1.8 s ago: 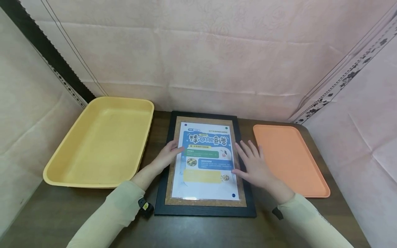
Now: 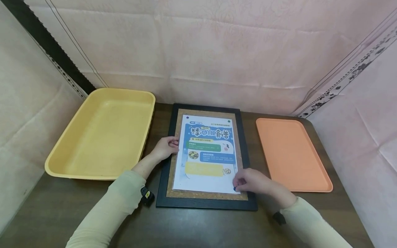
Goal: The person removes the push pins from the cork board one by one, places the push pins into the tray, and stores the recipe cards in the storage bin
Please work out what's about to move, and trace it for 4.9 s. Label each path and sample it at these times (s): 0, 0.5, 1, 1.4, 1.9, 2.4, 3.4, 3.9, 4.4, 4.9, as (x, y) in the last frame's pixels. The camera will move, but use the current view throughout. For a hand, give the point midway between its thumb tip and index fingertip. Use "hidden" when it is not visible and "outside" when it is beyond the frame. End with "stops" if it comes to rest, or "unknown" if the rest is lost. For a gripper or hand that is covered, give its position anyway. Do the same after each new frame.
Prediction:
right hand: (232, 189) (231, 191) (229, 191) (231, 192) (233, 192) (231, 179) (253, 156) (269, 147) (276, 144) (277, 145)

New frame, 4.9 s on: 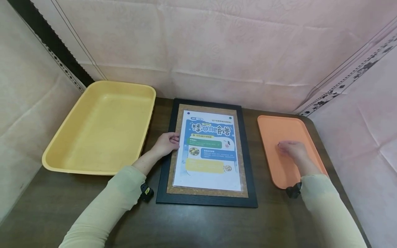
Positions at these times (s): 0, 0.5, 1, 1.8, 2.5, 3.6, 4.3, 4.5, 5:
right hand: (278, 144) (276, 146) (275, 146) (269, 128) (242, 116) (231, 116) (230, 119) (230, 120) (228, 121)

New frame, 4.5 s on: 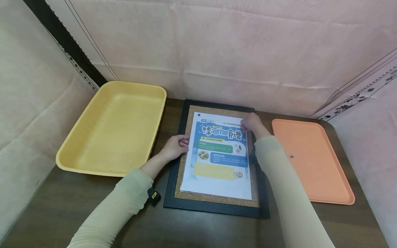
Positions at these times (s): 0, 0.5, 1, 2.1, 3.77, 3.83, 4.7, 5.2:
right hand: (242, 122) (239, 124) (239, 122) (256, 128) (294, 156) (294, 157) (292, 162) (297, 148)

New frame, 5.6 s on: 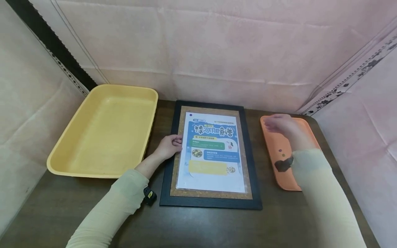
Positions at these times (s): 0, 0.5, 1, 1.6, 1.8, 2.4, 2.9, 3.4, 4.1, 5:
right hand: (264, 119) (228, 109) (206, 110) (193, 112) (192, 113) (190, 114) (190, 115) (190, 116) (190, 114) (198, 118)

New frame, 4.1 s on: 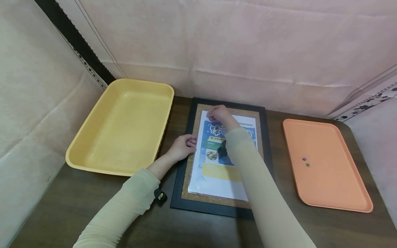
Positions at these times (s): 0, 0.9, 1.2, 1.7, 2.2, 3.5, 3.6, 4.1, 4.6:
laminated recipe card: (226, 154) (226, 154) (226, 154) (226, 154) (226, 153) (227, 151) (227, 149) (219, 141) (199, 127)
left hand: (196, 142) (195, 143) (195, 142) (195, 142) (195, 142) (197, 138) (197, 137) (187, 125) (163, 111)
right hand: (206, 113) (214, 118) (222, 123) (230, 133) (241, 143) (275, 167) (278, 168) (284, 169) (286, 169)

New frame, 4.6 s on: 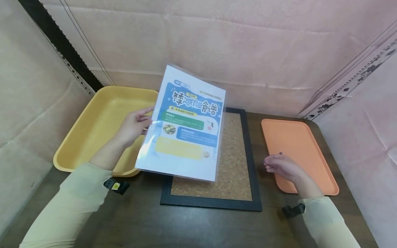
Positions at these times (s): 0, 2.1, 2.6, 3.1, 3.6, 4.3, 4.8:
laminated recipe card: (185, 126) hidden hidden (108, 130) stops
right hand: (264, 160) (264, 161) (264, 161) (263, 161) (264, 160) (275, 159) (287, 165)

